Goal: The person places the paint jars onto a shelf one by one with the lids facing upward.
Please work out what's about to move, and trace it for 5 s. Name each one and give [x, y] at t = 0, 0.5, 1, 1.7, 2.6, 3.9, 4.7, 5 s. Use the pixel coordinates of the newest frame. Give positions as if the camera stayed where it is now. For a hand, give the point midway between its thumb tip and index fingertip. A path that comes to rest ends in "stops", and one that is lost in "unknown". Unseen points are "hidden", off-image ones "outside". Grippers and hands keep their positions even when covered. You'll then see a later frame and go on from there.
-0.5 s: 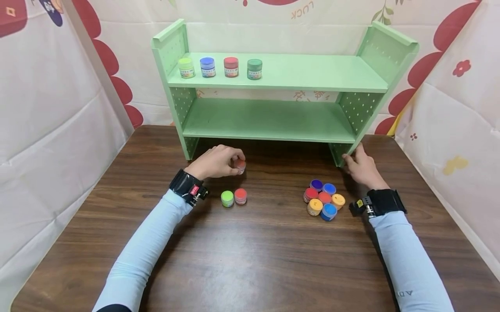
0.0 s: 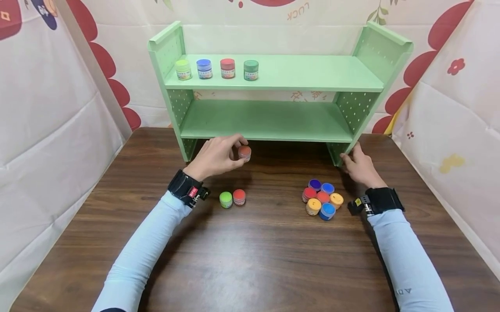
paint jar with reddish-brown lid: [245, 153] [260, 122] [268, 80] [272, 74] stops
left hand: [254, 152] [270, 122] [277, 81] [283, 74] [288, 71] [254, 126] [256, 165] [253, 189]

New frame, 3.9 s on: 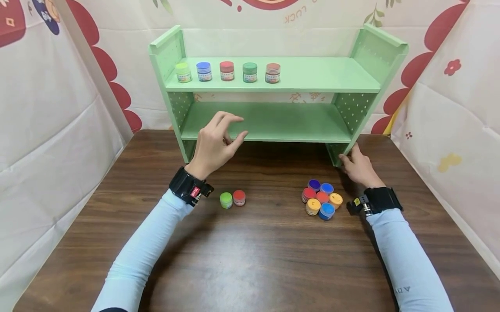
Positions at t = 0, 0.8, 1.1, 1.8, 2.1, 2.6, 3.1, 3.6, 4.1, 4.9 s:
paint jar with bright red lid: [239, 198] [239, 198] [240, 198] [241, 193] [242, 184] [241, 178] [241, 178] [241, 175] [242, 174] [255, 153]
left hand: [252, 127] [255, 165] [252, 189] [250, 195] [252, 185] [253, 178] [252, 178] [252, 176] [253, 174] [265, 153]

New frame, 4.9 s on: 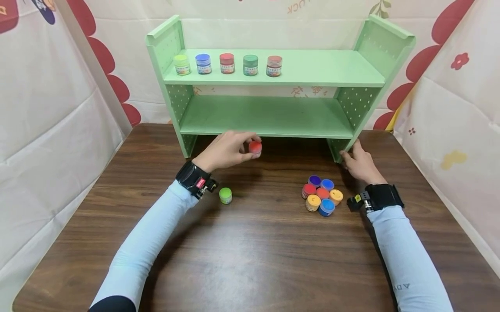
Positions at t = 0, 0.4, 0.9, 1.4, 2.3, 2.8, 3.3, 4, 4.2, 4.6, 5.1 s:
paint jar with bright red lid: [255, 149] [280, 105] [291, 76] [297, 69] stops
left hand: [266, 149] [292, 107] [304, 76] [309, 68] [309, 67] [306, 71] [280, 111] [260, 145] [260, 156] [252, 176] [240, 194]

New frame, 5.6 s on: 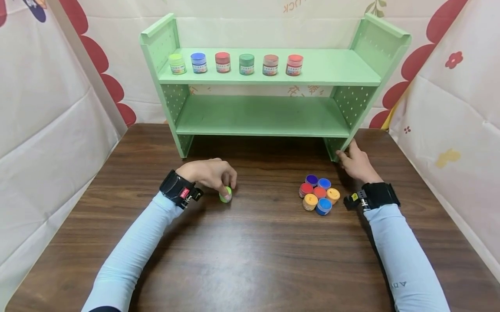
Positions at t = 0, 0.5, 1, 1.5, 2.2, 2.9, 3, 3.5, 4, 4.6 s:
paint jar with lime green lid: [226, 194] [237, 185] [239, 181] [238, 181] [240, 177] [241, 176] [241, 176] [248, 169] [268, 140] [302, 102]
left hand: [238, 195] [250, 185] [251, 179] [252, 181] [252, 178] [253, 176] [253, 177] [261, 170] [282, 140] [317, 102]

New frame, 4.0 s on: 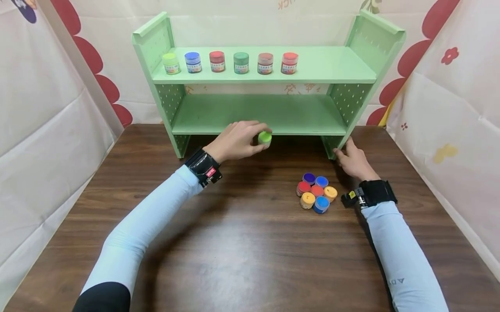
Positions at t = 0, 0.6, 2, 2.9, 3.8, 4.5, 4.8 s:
paint jar with lime green lid: [265, 139] [298, 101] [318, 64] stops
left hand: [278, 139] [312, 101] [328, 64] [328, 62] [248, 126] [191, 110] [171, 106]
right hand: [345, 139] [345, 141] [346, 142] [346, 141] [344, 142] [345, 144] [344, 161]

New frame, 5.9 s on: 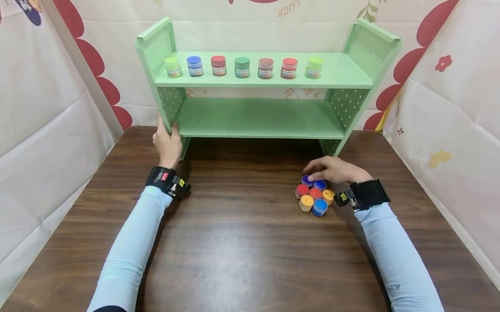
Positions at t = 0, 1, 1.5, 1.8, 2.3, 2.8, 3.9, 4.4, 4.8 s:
paint jar with dark purple lid: [308, 181] [310, 174] [310, 174] [309, 173] [309, 173] [310, 171] [316, 154] [324, 130] [319, 125]
right hand: [314, 176] [317, 170] [318, 169] [319, 169] [316, 170] [316, 168] [324, 153] [332, 129] [326, 120]

